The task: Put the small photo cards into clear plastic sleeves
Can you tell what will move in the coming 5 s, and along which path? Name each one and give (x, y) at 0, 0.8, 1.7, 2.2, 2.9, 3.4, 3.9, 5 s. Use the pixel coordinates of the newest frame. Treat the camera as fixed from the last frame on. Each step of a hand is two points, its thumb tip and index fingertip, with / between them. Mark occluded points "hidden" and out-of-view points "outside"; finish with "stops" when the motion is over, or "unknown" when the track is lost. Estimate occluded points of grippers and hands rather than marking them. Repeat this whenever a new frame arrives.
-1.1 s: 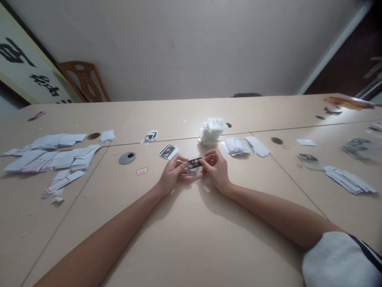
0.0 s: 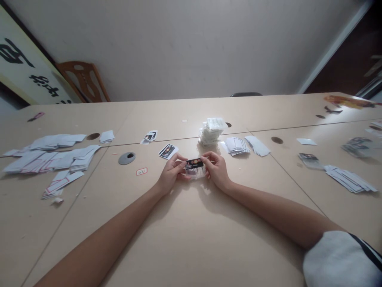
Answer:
clear plastic sleeve with dark photo card: (195, 168) (192, 165) (196, 162) (288, 139) (307, 158) (309, 158) stops
small dark photo card: (168, 151) (168, 151) (168, 151) (168, 151) (170, 148) (169, 152) (169, 150) (153, 142)
left hand: (190, 162)/(185, 162) (190, 165)/(183, 159) (189, 163)/(185, 159) (188, 161)/(187, 159) (172, 152)/(171, 155) (169, 157)/(168, 154) (171, 156)/(168, 148) (157, 147)/(149, 143)
right hand: (202, 157)/(202, 160) (199, 161)/(198, 155) (191, 169)/(197, 146) (272, 142)/(298, 130) (298, 156)/(318, 153) (285, 145)/(301, 135) (212, 165)/(212, 152) (171, 153)/(170, 153)

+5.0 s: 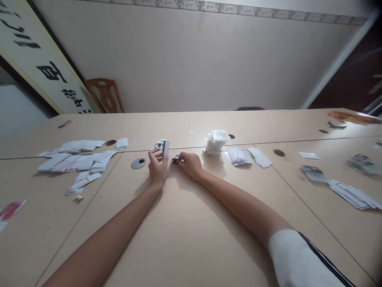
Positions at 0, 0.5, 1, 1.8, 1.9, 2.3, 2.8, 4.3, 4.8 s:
small dark photo card: (164, 149) (165, 149) (164, 149) (184, 157) (189, 160) (190, 165) (190, 169) stops
left hand: (167, 154)/(160, 150) (167, 154)/(160, 150) (167, 154)/(160, 150) (182, 162)/(184, 156) (187, 166)/(190, 161) (188, 167)/(191, 164) (191, 170)/(194, 170) stops
right hand: (179, 161)/(178, 160) (178, 158)/(179, 158) (175, 160)/(177, 161) (192, 158)/(194, 160) (198, 161)/(199, 163) (196, 166)/(196, 168) (195, 168)/(196, 169) (195, 172)/(193, 176) (194, 172)/(194, 174)

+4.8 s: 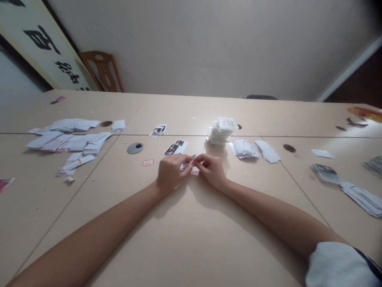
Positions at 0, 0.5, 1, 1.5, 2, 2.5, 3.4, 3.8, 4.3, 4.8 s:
left hand: (191, 162)/(192, 161) (190, 162)/(190, 162) (190, 162)/(190, 162) (189, 162)/(191, 163) (188, 161)/(190, 162) (186, 158)/(188, 158) (188, 157)/(188, 159) (191, 160)/(192, 162) (189, 160)/(191, 155) (185, 157)/(188, 151)
right hand: (194, 162)/(194, 165) (195, 163)/(194, 165) (195, 163)/(194, 165) (194, 163)/(194, 166) (194, 162)/(194, 164) (196, 161)/(197, 163) (195, 161)/(197, 163) (194, 158)/(197, 162) (195, 161)/(198, 153) (199, 162)/(198, 155)

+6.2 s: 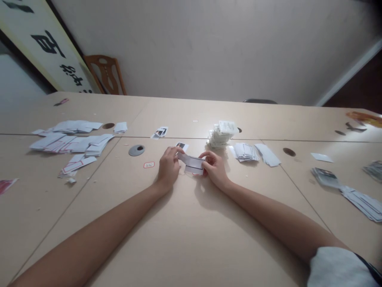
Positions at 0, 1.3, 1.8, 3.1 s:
small dark photo card: (180, 155) (179, 155) (191, 158) (204, 156)
white backing paper strip: (195, 163) (227, 146) (244, 152) (246, 152)
left hand: (174, 159)/(184, 154) (175, 156)/(182, 152) (187, 157)/(187, 159) (198, 175)/(199, 171)
right hand: (205, 165)/(201, 160) (241, 145)/(239, 140) (254, 147)/(254, 149) (206, 155)/(208, 154)

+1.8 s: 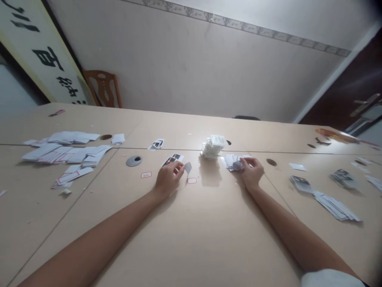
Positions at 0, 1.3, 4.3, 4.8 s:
small dark photo card: (187, 168) (199, 166) (198, 169) (209, 165)
left hand: (184, 167)/(183, 169) (193, 184)/(195, 180) unknown
right hand: (241, 157)/(242, 160) (201, 165)/(203, 164) (203, 184)/(197, 168) (210, 169)/(209, 162)

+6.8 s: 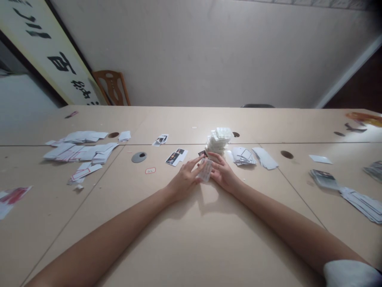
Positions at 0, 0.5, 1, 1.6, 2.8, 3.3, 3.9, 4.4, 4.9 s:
small dark photo card: (203, 154) (205, 160) (206, 160) (206, 160) (206, 157) (206, 157) (205, 158) (207, 160) (219, 159)
left hand: (201, 179)/(209, 162) (198, 175)/(205, 168) (198, 175)/(205, 170) (196, 175)/(201, 172) (189, 160)/(189, 159) (201, 173)/(201, 169) (203, 177)/(197, 165) (203, 176)/(197, 165) (201, 170)/(195, 164)
right hand: (212, 162)/(209, 154) (206, 169)/(212, 155) (205, 170)/(213, 155) (204, 171)/(215, 153) (209, 169)/(219, 152) (210, 168)/(220, 151) (204, 173)/(217, 149) (206, 172)/(219, 149) (215, 162)/(221, 152)

